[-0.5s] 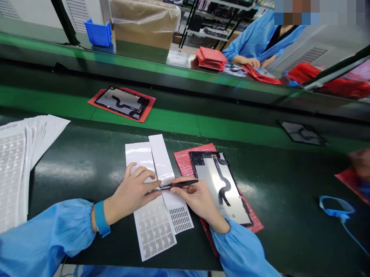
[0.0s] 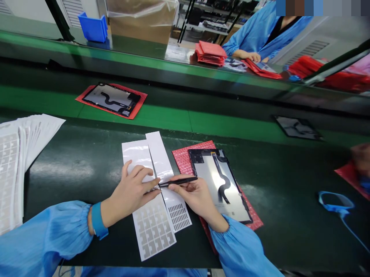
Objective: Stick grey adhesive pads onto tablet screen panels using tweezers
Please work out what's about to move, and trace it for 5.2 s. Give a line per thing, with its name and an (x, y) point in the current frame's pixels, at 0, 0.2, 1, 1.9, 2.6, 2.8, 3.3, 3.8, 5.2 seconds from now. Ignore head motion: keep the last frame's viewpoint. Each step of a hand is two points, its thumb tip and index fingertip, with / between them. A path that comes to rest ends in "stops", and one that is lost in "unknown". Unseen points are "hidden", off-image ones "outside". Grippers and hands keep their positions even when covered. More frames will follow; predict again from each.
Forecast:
black tweezers: (177, 182) (176, 182) (182, 176) (220, 161) (219, 161) (218, 162) (218, 160) (221, 161) (221, 174)
left hand: (159, 189)/(159, 181) (159, 189)/(160, 182) (158, 190)/(159, 179) (195, 179)/(198, 175) (194, 179)/(198, 176) (196, 179)/(196, 173) (201, 196)/(200, 167) (199, 194)/(199, 167) (191, 205)/(192, 197)
right hand: (168, 187)/(169, 181) (168, 187)/(169, 182) (170, 182)/(171, 181) (214, 160)/(226, 157) (212, 159)/(224, 156) (211, 159)/(224, 156) (210, 159)/(223, 156) (221, 157)/(231, 154) (212, 177)/(212, 174)

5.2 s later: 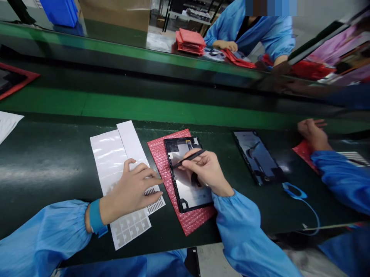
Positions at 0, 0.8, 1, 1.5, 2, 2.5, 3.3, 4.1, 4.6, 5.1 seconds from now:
tablet screen panel with black flex cable: (188, 174) (188, 174) (188, 174) (188, 174) (188, 174) (192, 174) (164, 92) hidden hidden hidden
red bubble-wrap sleeve: (183, 182) (183, 182) (183, 182) (183, 182) (183, 182) (185, 184) (160, 110) (107, 98) stops
tablet screen panel with black flex cable: (258, 156) (258, 156) (258, 156) (258, 156) (258, 156) (258, 156) (258, 156) (258, 156) (250, 150) (264, 147)
black tweezers: (188, 158) (189, 147) (188, 148) (187, 148) (186, 148) (215, 151) hidden (244, 143) hidden hidden
left hand: (163, 190)/(164, 183) (171, 171)/(174, 165) (170, 170)/(174, 165) (170, 170)/(171, 160) (170, 170)/(170, 159) (169, 172)/(171, 158) (171, 179)/(169, 179) (167, 178)/(170, 178) (166, 177)/(168, 173) (164, 175)/(166, 171)
right hand: (180, 161)/(182, 159) (181, 152)/(183, 149) (180, 152)/(183, 150) (180, 152)/(182, 150) (179, 152)/(181, 150) (209, 146)/(209, 150) (182, 99)/(181, 108) (238, 140)/(241, 139) (258, 170)/(277, 168) (287, 166)/(297, 164)

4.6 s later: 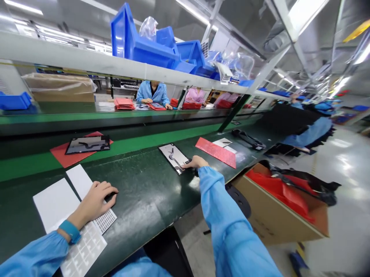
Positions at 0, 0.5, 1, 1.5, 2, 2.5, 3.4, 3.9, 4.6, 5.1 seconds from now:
tablet screen panel with black flex cable: (175, 158) (174, 153) (169, 179) (134, 181) (138, 188) (126, 184) stops
black tweezers: hidden hidden hidden (146, 161) (144, 166) (95, 199) (95, 198) (96, 196) (126, 167) (125, 169)
left hand: (116, 195)/(118, 193) (115, 195)/(118, 193) (123, 195)/(123, 175) (118, 180)/(126, 176) (78, 227)/(81, 199) (80, 212)/(80, 209) (81, 213)/(80, 209) (82, 214)/(80, 206) (114, 191)/(116, 187) (113, 192)/(116, 188)
right hand: (182, 168)/(191, 163) (184, 159)/(187, 156) (175, 162)/(175, 158) (133, 165)/(142, 169) (134, 166)/(143, 171) (86, 205)/(88, 203) (89, 204)/(90, 200) (91, 196)/(97, 196) (120, 167)/(129, 161) (121, 168)/(129, 163)

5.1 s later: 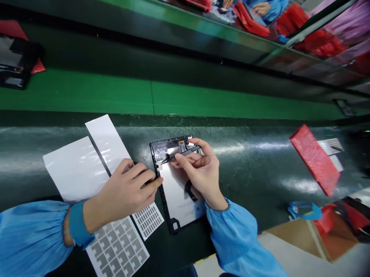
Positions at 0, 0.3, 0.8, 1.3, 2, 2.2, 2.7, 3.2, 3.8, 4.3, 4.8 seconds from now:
black tweezers: (182, 155) (181, 155) (180, 155) (180, 154) (173, 193) (169, 193) (168, 192) (183, 160) (179, 158) stops
left hand: (155, 187)/(160, 179) (155, 187)/(160, 179) (162, 195)/(157, 170) (170, 210)/(161, 167) (151, 210)/(146, 200) (151, 209)/(146, 200) (151, 209)/(147, 200) (159, 202)/(159, 190) (160, 192)/(160, 182) (159, 193)/(160, 177) (160, 195)/(157, 172)
right hand: (177, 154)/(187, 142) (176, 153)/(186, 142) (175, 153)/(185, 141) (175, 153)/(186, 139) (163, 203)/(165, 195) (162, 201)/(163, 194) (162, 201)/(163, 195) (177, 166)/(178, 161) (173, 161)/(175, 159) stops

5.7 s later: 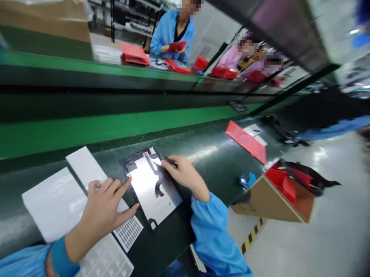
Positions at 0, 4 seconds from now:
tablet screen panel with black flex cable: (151, 187) (209, 152)
black tweezers: (171, 162) (237, 173)
right hand: (161, 162)/(164, 167) (227, 163)/(226, 168)

